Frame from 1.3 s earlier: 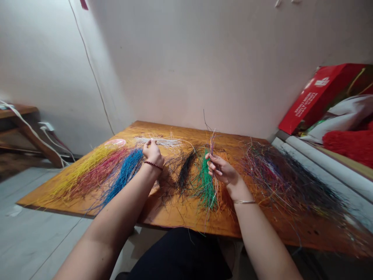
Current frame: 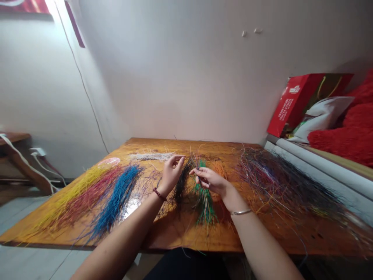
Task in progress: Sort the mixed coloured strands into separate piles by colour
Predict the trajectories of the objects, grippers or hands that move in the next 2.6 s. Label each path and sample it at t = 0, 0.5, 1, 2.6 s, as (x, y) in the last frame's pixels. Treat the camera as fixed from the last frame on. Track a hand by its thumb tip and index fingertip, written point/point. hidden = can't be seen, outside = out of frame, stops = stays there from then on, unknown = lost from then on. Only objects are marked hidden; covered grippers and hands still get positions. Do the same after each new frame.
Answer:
white strand: hidden hidden (182, 162) (180, 154)
left hand: (185, 159)/(185, 159) (184, 162)/(184, 163) (174, 157)/(174, 160) (164, 154)/(167, 154)
right hand: (193, 171)/(189, 174) (189, 177)/(186, 180) (188, 176)/(186, 179) (194, 174)/(190, 177)

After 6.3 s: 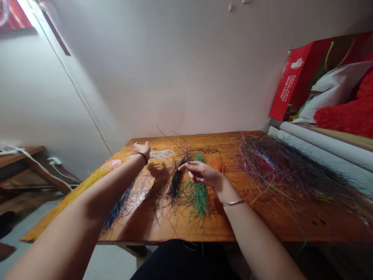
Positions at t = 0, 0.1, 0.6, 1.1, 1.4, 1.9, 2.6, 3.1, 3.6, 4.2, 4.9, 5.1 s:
left hand: (151, 142)/(145, 141) (155, 141)/(152, 141) (179, 162)/(182, 162) (177, 159)/(182, 162) (179, 160)/(182, 161) (177, 159)/(177, 159) (177, 159)/(181, 161) (180, 162)/(183, 162) (170, 156)/(172, 157) (173, 156)/(175, 158) (177, 160)/(178, 161) (170, 155)/(172, 157)
right hand: (186, 166)/(179, 169) (186, 164)/(179, 166) (180, 168)/(181, 177) (183, 166)/(178, 169) (181, 168)/(184, 175) (182, 168)/(178, 170) (180, 170)/(178, 174) (181, 169)/(185, 178) (181, 168)/(177, 171) stops

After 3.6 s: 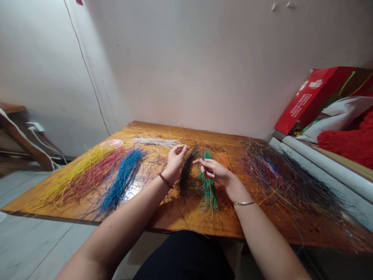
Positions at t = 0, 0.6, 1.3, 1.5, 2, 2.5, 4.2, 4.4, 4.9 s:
bunch of mixed coloured strands: (204, 166) (205, 165) (205, 165) (204, 165) (205, 165) (205, 166) (209, 165) stops
dark purple strand: hidden hidden hidden hidden hidden (196, 153) (168, 137) (168, 122) (160, 165)
left hand: (190, 147)/(188, 148) (194, 147)/(193, 150) (198, 152)/(196, 154) (190, 146)/(189, 148) (198, 151)/(196, 153) (199, 152)/(197, 155) (173, 134)/(171, 136) (175, 133)/(172, 136) (162, 165)/(155, 171)
right hand: (199, 161)/(192, 163) (200, 162)/(194, 163) (200, 161)/(196, 163) (200, 161)/(194, 163) (200, 162)/(194, 163) (200, 161)/(194, 163) (204, 160)/(198, 160) (208, 157)/(201, 158) (207, 157)/(201, 158)

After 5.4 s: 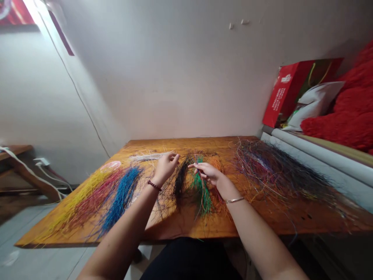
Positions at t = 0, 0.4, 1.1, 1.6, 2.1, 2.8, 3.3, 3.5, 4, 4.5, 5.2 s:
left hand: (180, 155)/(180, 159) (185, 160)/(186, 162) (184, 159)/(184, 159) (183, 159)/(183, 160) (183, 159)/(182, 161) (186, 160)/(188, 161) (180, 157)/(183, 159) (176, 156)/(179, 157) (181, 158)/(183, 159) (182, 158)/(183, 159) (176, 155)/(177, 154)
right hand: (194, 165)/(188, 168) (191, 168)/(185, 171) (189, 171)/(183, 174) (188, 171)/(183, 175) (189, 170)/(184, 174) (189, 170)/(189, 176) (189, 170)/(184, 171) stops

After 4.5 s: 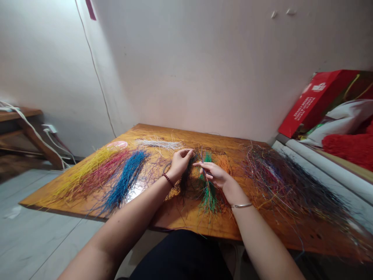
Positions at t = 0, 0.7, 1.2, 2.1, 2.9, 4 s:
red strand: hidden hidden hidden hidden (197, 154) (154, 138)
left hand: (194, 151)/(195, 152) (189, 147)/(190, 146) (192, 150)/(194, 150) (195, 150)/(195, 151) (193, 149)/(191, 153) (153, 127)/(153, 129)

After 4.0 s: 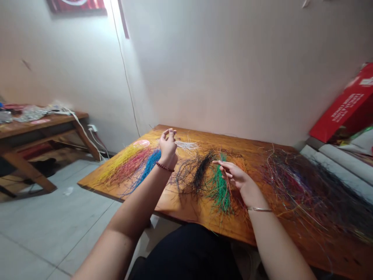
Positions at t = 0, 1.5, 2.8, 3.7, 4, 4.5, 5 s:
bunch of mixed coloured strands: (223, 169) (225, 169) (215, 169) (216, 169) (215, 170) stops
right hand: (219, 163)/(214, 162) (221, 162)/(215, 161) (210, 164)/(212, 173) (211, 164)/(206, 168) (210, 165)/(205, 168) (207, 167)/(202, 171) (207, 168)/(202, 172)

